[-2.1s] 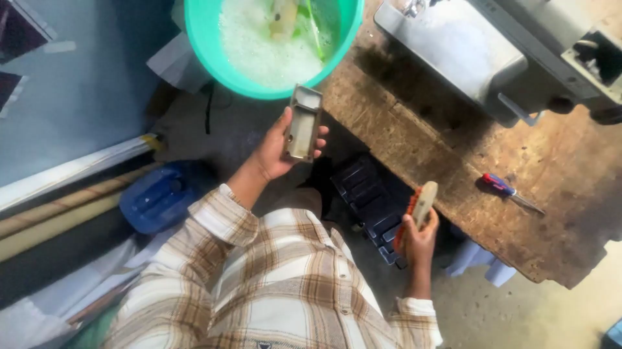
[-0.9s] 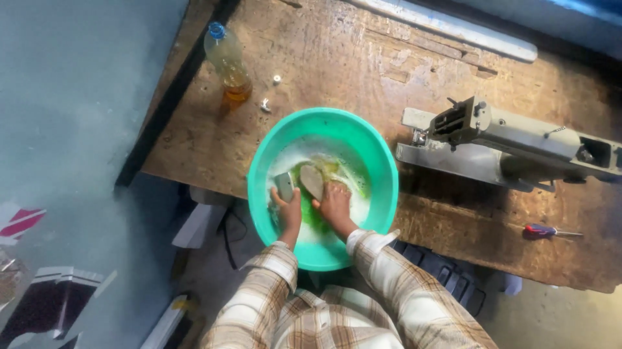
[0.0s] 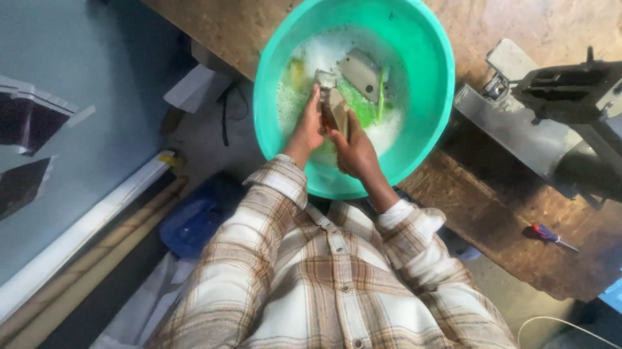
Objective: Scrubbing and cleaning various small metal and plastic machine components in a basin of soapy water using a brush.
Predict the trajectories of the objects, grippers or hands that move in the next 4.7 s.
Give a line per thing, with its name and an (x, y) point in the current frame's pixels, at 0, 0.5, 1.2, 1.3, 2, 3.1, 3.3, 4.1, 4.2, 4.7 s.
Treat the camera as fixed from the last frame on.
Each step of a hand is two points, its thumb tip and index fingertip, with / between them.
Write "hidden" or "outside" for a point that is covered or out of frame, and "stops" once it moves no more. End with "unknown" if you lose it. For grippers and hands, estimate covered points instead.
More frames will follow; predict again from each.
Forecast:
beige rectangular metal cover: (326, 97) (323, 99) (332, 94) (333, 89) (339, 97) (330, 89) (329, 89) (325, 87) (322, 87) (324, 81)
wooden scrub brush: (337, 118) (343, 107) (343, 120) (339, 102) (351, 98) (335, 95) (339, 84) (390, 101) (384, 94) (340, 77)
left hand: (318, 84)/(336, 89) (326, 79)/(308, 89) (315, 72)/(357, 95) (318, 74)/(351, 80) (328, 77)/(353, 80) (318, 64)/(350, 75) (320, 77)/(338, 82) (306, 61)/(332, 64) (298, 62)/(329, 66) (321, 69)/(348, 68)
right hand: (330, 131)/(350, 110) (336, 108)/(347, 100) (334, 138)/(352, 111) (330, 119)/(345, 92) (340, 114)/(353, 91) (325, 115)/(338, 84) (329, 97)/(343, 69) (373, 113)/(408, 103) (366, 100)/(399, 93) (333, 94)/(352, 66)

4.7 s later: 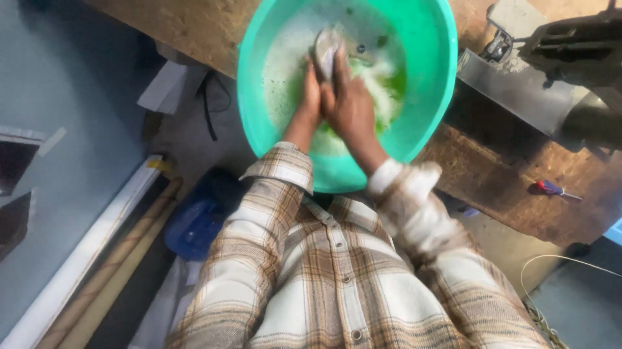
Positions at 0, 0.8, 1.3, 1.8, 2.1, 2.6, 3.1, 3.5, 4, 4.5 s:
beige rectangular metal cover: (313, 72) (316, 62) (322, 83) (320, 75) (324, 76) (315, 57) (313, 54) (311, 53) (312, 73) (310, 83)
wooden scrub brush: (329, 66) (333, 62) (371, 56) (351, 84) (339, 72) (325, 87) (340, 54) (344, 55) (369, 52) (340, 78)
left hand: (306, 57)/(335, 50) (307, 41)/(331, 33) (322, 61)/(315, 59) (326, 61)/(317, 67) (318, 47)/(341, 48) (290, 27)/(324, 34) (319, 6)/(335, 23) (308, 12)/(316, 38) (301, 31)/(311, 42) (292, 40)/(305, 54)
right hand: (324, 85)/(341, 52) (322, 79)/(339, 47) (354, 72)/(375, 43) (339, 102)/(366, 70) (328, 87)/(348, 58) (320, 106)/(328, 73) (323, 59)/(340, 34) (324, 56)/(337, 35) (348, 66)/(377, 38) (325, 93)/(354, 76)

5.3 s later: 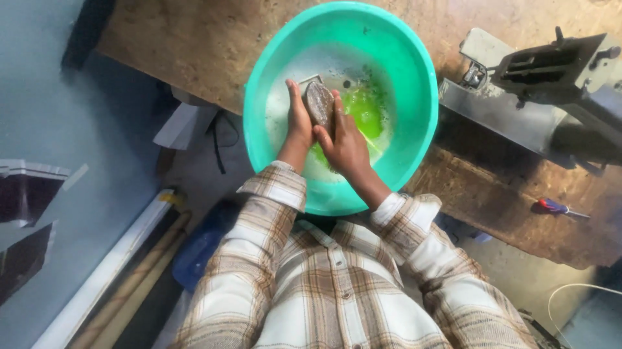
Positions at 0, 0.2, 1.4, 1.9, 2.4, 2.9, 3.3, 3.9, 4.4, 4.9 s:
beige rectangular metal cover: (308, 95) (311, 101) (317, 98) (309, 100) (315, 96) (326, 101) (326, 103) (323, 101) (321, 96) (316, 98)
wooden scrub brush: (323, 114) (321, 76) (390, 119) (383, 110) stops
green toothbrush: (368, 142) (368, 142) (368, 142) (343, 110) (353, 111) (336, 123) (339, 109) (331, 111) (335, 129) (343, 135)
left hand: (296, 57)/(315, 69) (298, 77)/(328, 70) (286, 72)/(326, 75) (281, 73)/(317, 80) (289, 74)/(323, 75) (307, 79)/(342, 92) (307, 81)/(343, 92) (301, 79)/(341, 92) (297, 75)/(338, 87) (292, 76)/(333, 83)
right hand: (313, 126)/(336, 95) (314, 87)/(340, 59) (385, 110)/(410, 103) (357, 134)/(356, 121) (363, 126)/(364, 120) (346, 143)/(340, 123) (347, 128)/(343, 109) (338, 127)/(334, 109) (343, 146)/(335, 129) (342, 148)/(347, 137)

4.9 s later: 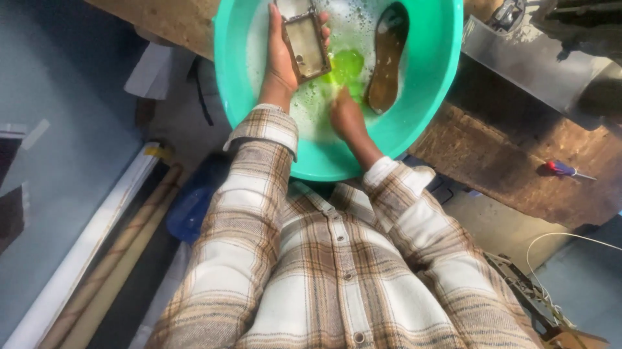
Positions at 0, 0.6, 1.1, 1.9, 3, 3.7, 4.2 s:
beige rectangular metal cover: (302, 39) (302, 41) (283, 48) (290, 45) (304, 54) (294, 38) (317, 65)
green toothbrush: (336, 87) (335, 88) (296, 69) (337, 57) (325, 84) (352, 88) (344, 71)
left hand: (271, 8)/(325, 17) (313, 9)/outside (293, 20)/(280, 17) (271, 23)/(287, 16) (322, 29)/(321, 50) (315, 53)/(268, 5) (311, 39)/(307, 52)
right hand: (336, 100)/(342, 87) (342, 102)/(343, 96) (289, 88)/(288, 87) (322, 63)/(318, 64) (314, 91)/(306, 82) (346, 81)/(341, 80) (334, 64)/(329, 66)

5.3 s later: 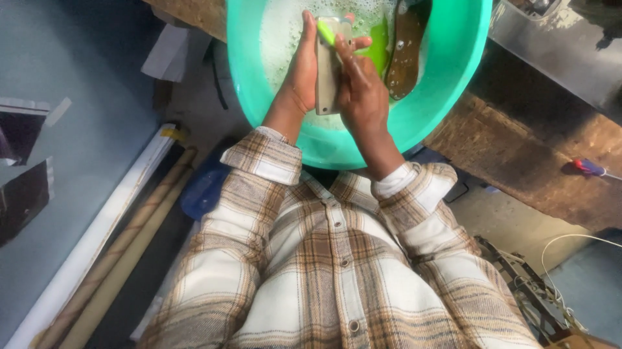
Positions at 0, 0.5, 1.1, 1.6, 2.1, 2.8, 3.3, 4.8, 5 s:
beige rectangular metal cover: (330, 66) (333, 66) (332, 59) (342, 68) (307, 55) (308, 52) (314, 51) (305, 61) (312, 60)
green toothbrush: (344, 56) (343, 83) (343, 113) (378, 41) (352, 49) (382, 63) (376, 65) (339, 67) (341, 83)
left hand: (302, 14)/(356, 16) (307, 12)/(354, 22) (309, 4)/(357, 15) (321, 13)/(366, 39) (309, 16)/(294, 7) (288, 21)/(295, 42) (322, 33)/(283, 37) (296, 70)/(286, 54) (312, 55)/(305, 63)
right hand: (347, 69)/(341, 40) (345, 95)/(338, 68) (346, 119)/(337, 100) (375, 49)/(376, 26) (349, 57)/(353, 48) (371, 69)/(367, 69) (367, 71)/(363, 73) (340, 77)/(332, 78) (343, 85)/(348, 82)

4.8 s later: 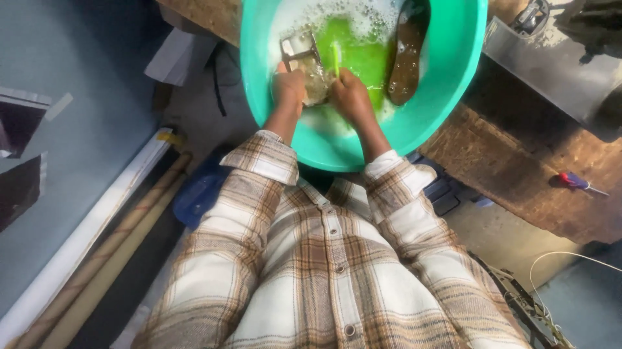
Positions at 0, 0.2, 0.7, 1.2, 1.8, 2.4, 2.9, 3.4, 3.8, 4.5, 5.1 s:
beige rectangular metal cover: (305, 68) (312, 66) (328, 64) (341, 38) (356, 63) (387, 102) (378, 94) (361, 68) (352, 73) (346, 66) (346, 48)
green toothbrush: (337, 74) (339, 88) (377, 88) (372, 90) (387, 83) (427, 102) (415, 78) (388, 63) (396, 57) (391, 52) (417, 46)
left hand: (296, 76)/(287, 60) (312, 62)/(305, 70) (323, 77)/(333, 58) (306, 66)/(329, 27) (351, 81)/(354, 45) (357, 77)/(414, 76) (360, 79)/(397, 73) (354, 36)/(381, 59) (346, 20)/(375, 64) (346, 21)/(369, 59) (333, 1)/(373, 38)
right hand: (339, 83)/(331, 84) (342, 90)/(346, 88) (376, 91)/(371, 91) (372, 98)/(365, 90) (370, 90)/(370, 76) (420, 107)/(413, 98) (422, 92)/(425, 71) (396, 79)/(395, 55) (400, 68)/(390, 52) (394, 62)/(393, 45) (416, 64)/(422, 43)

